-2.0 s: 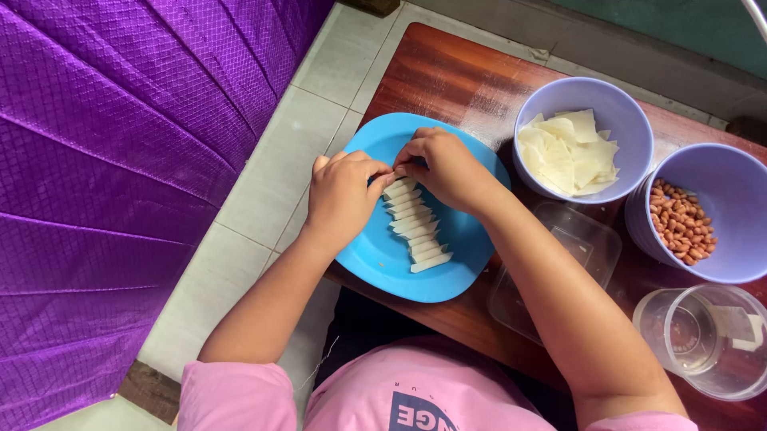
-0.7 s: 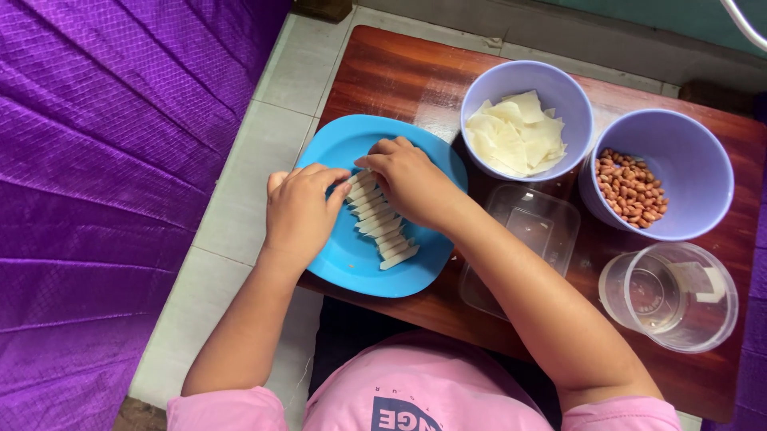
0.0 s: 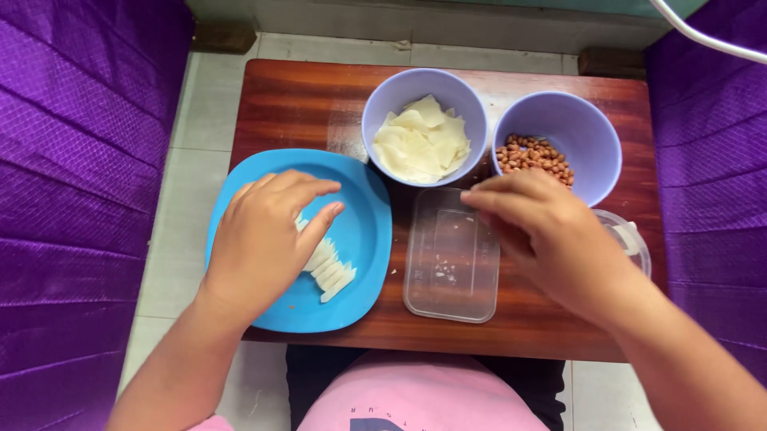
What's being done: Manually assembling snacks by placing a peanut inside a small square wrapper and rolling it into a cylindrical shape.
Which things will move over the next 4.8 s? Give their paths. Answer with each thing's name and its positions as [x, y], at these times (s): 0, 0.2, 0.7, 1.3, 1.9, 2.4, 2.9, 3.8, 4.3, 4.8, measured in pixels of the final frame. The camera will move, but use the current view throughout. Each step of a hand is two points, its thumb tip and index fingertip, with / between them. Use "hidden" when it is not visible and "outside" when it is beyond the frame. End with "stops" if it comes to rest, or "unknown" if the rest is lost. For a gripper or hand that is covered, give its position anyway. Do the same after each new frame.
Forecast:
small square white wrapper: hidden hidden hidden [427, 145] [437, 149] [422, 145] [420, 138] [461, 253] [466, 260] [459, 255]
left hand: [338, 205]/[338, 186] [381, 157]/[376, 135] [391, 138]/[387, 134] [415, 131]/[417, 132] [431, 139]/[437, 135] [409, 164]/[408, 148] [418, 138]/[421, 130] [456, 269]/[474, 243] [459, 282]/[469, 250] [455, 279]/[451, 234]
right hand: [480, 219]/[461, 196] [453, 162]/[439, 143] [412, 147]/[409, 141] [443, 129]/[436, 126] [459, 128]/[445, 135] [448, 150]/[443, 147] [441, 142]/[440, 135] [475, 264]/[476, 240] [480, 275]/[480, 254] [479, 266]/[476, 246]

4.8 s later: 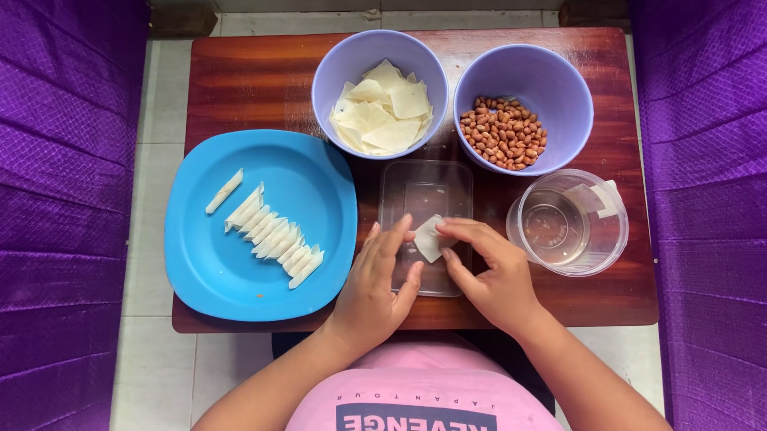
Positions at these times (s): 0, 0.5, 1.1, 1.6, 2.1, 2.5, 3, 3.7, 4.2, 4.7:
left hand: [421, 265]/[410, 218] [425, 261]/[419, 243] [425, 277]/[427, 253] [493, 147]/[487, 147] [479, 124]/[479, 130] [469, 127]/[477, 134] [515, 200]/[510, 197] [428, 273]/[428, 259] [415, 267]/[426, 255] [424, 266]/[424, 256]
right hand: [444, 249]/[439, 229] [432, 255]/[430, 247] [447, 286]/[440, 267] [516, 152]/[514, 140] [502, 148]/[505, 146] [496, 148]/[493, 143] [517, 199]/[520, 186] [435, 255]/[434, 250] [438, 252]/[437, 247] [435, 258]/[433, 254]

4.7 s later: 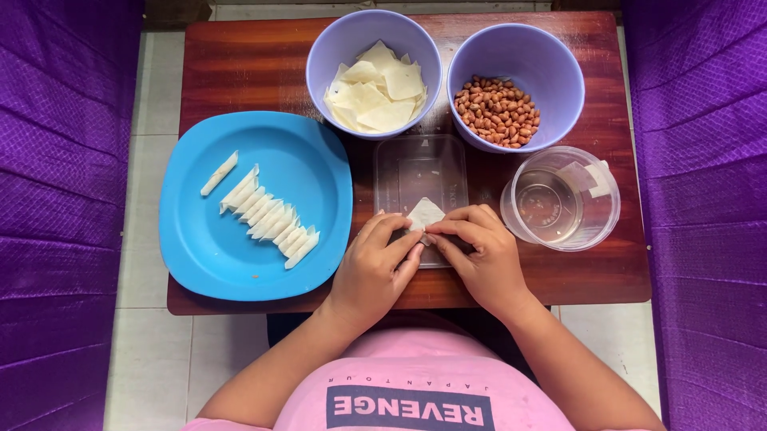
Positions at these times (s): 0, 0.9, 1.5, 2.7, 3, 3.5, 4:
left hand: [419, 243]/[419, 233] [418, 242]/[419, 236] [418, 241]/[418, 235] [415, 240]/[413, 238] [414, 240]/[411, 239] [409, 241]/[412, 237] [418, 245]/[410, 246]

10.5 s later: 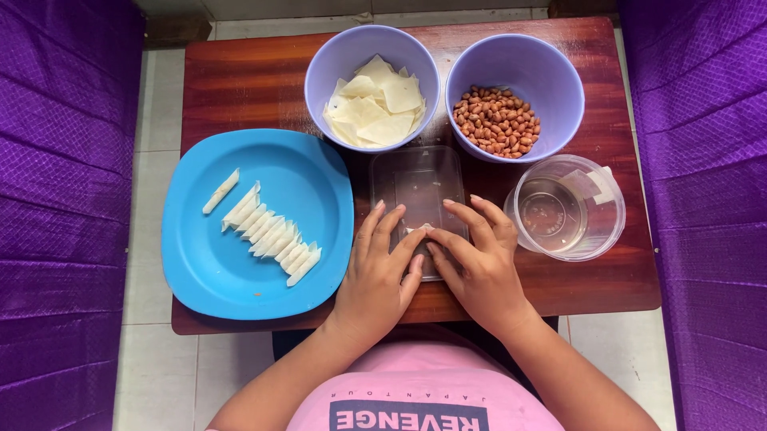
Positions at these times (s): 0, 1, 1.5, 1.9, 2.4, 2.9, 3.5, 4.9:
small square white wrapper: [423, 230] [417, 241] [428, 243] [428, 243] [421, 242] [416, 242] [419, 242] [417, 248]
left hand: [419, 255]/[423, 231] [421, 256]/[423, 245] [419, 258]/[424, 245] [419, 257]/[424, 244] [419, 259]/[423, 246] [421, 259]/[425, 245] [422, 260]/[425, 246] [417, 254]/[413, 245]
right hand: [432, 243]/[430, 234] [429, 249]/[428, 243] [529, 234]/[551, 226] [520, 238]/[551, 254] [447, 256]/[431, 234] [444, 250]/[423, 235] [449, 252]/[430, 235] [425, 246]/[428, 243]

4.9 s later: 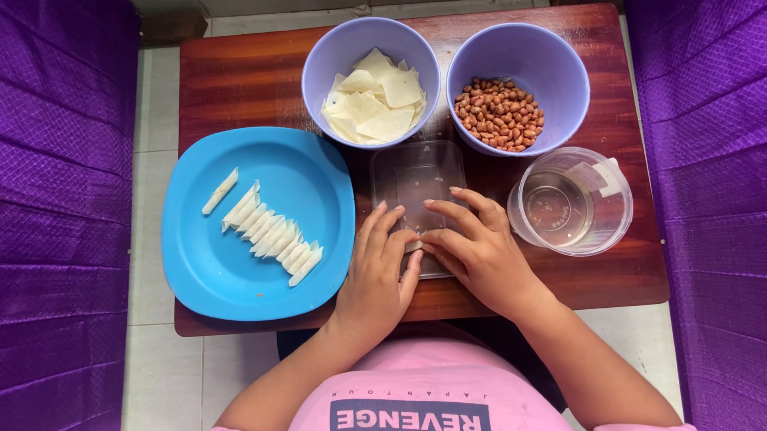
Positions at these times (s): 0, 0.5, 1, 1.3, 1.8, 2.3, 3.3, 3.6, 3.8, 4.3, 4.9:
small square white wrapper: [418, 244] [419, 246] [421, 246] [422, 245] [420, 247] [416, 251] [427, 244] [414, 242] [389, 251] [290, 265] [293, 267]
left hand: [418, 251]/[415, 242] [418, 250]/[414, 243] [417, 249]/[414, 246] [415, 248]/[414, 244] [423, 252]/[420, 236] [423, 255]/[417, 249] [432, 261]/[428, 236] [415, 267]/[420, 248] [384, 277]/[387, 252] [290, 275]/[285, 260] [285, 272]/[284, 265]
right hand: [427, 242]/[429, 240] [426, 244]/[425, 239] [427, 245]/[425, 241] [428, 246]/[428, 239] [429, 247]/[430, 246] [431, 258]/[426, 239] [434, 253]/[428, 246] [426, 261]/[421, 255] [403, 273]/[394, 259] [298, 271]/[295, 264] [299, 263]/[300, 259]

